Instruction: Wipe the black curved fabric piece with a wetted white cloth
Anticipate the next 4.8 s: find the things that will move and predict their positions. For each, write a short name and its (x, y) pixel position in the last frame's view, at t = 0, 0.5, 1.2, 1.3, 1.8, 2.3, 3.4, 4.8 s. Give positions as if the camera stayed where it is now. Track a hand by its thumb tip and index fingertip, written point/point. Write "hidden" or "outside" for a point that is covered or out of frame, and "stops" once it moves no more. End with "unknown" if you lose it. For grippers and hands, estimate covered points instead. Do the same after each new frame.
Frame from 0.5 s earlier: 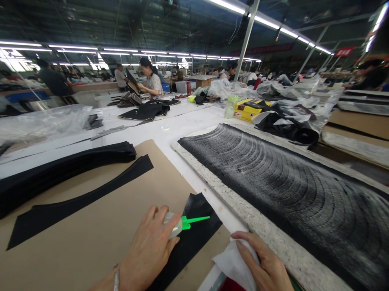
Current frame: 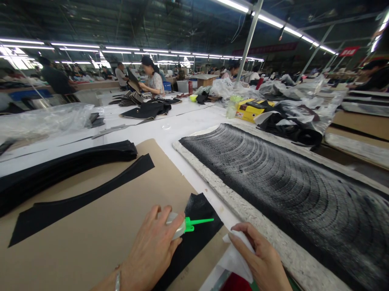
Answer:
squeeze bottle with green nozzle: (176, 226) (181, 236) (177, 225) (177, 224) (178, 222) (180, 221) (180, 221) (179, 217)
white wiping cloth: (237, 255) (224, 261) (234, 261) (235, 260) (236, 257) (237, 255) (239, 249) (237, 248)
left hand: (176, 236)/(186, 217) (177, 247)/(191, 227) (174, 231)/(186, 219) (173, 230)/(186, 218) (171, 228)/(187, 218) (172, 226)/(188, 215) (186, 234)/(183, 211) (180, 220)/(181, 208)
right hand: (233, 233)/(231, 233) (226, 235)/(219, 228) (233, 239)/(231, 240) (233, 239)/(232, 241) (233, 236)/(231, 237) (234, 235)/(232, 235) (238, 233)/(235, 234) (238, 231)/(235, 232)

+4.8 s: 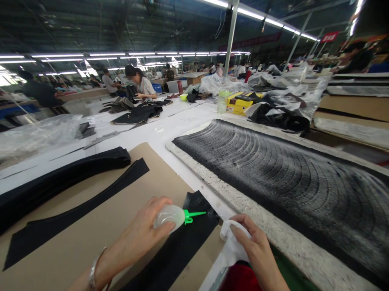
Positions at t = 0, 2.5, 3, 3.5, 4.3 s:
squeeze bottle with green nozzle: (172, 217) outside outside outside outside
white wiping cloth: (233, 240) hidden hidden outside outside
left hand: (173, 220)/(174, 208) outside unknown

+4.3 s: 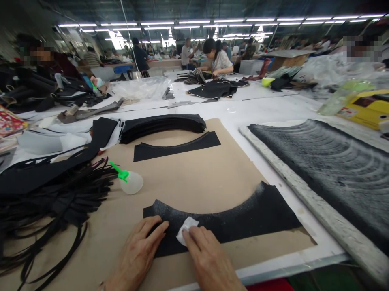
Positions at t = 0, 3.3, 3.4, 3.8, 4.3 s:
white wiping cloth: (187, 230) (348, 234) (350, 236) (338, 236) (244, 200)
black curved fabric piece: (220, 226) hidden hidden hidden (195, 225)
right hand: (202, 246)/(186, 229) (364, 236)/(338, 221) (372, 237)/(341, 223) (339, 229)/(322, 214) (253, 208)/(240, 201)

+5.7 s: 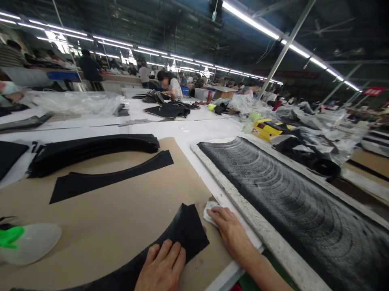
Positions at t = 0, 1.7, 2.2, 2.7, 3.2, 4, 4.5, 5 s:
white wiping cloth: (210, 213) hidden outside outside outside outside outside hidden
left hand: (175, 266)/(185, 251) (174, 288)/(176, 272) outside outside outside outside outside outside

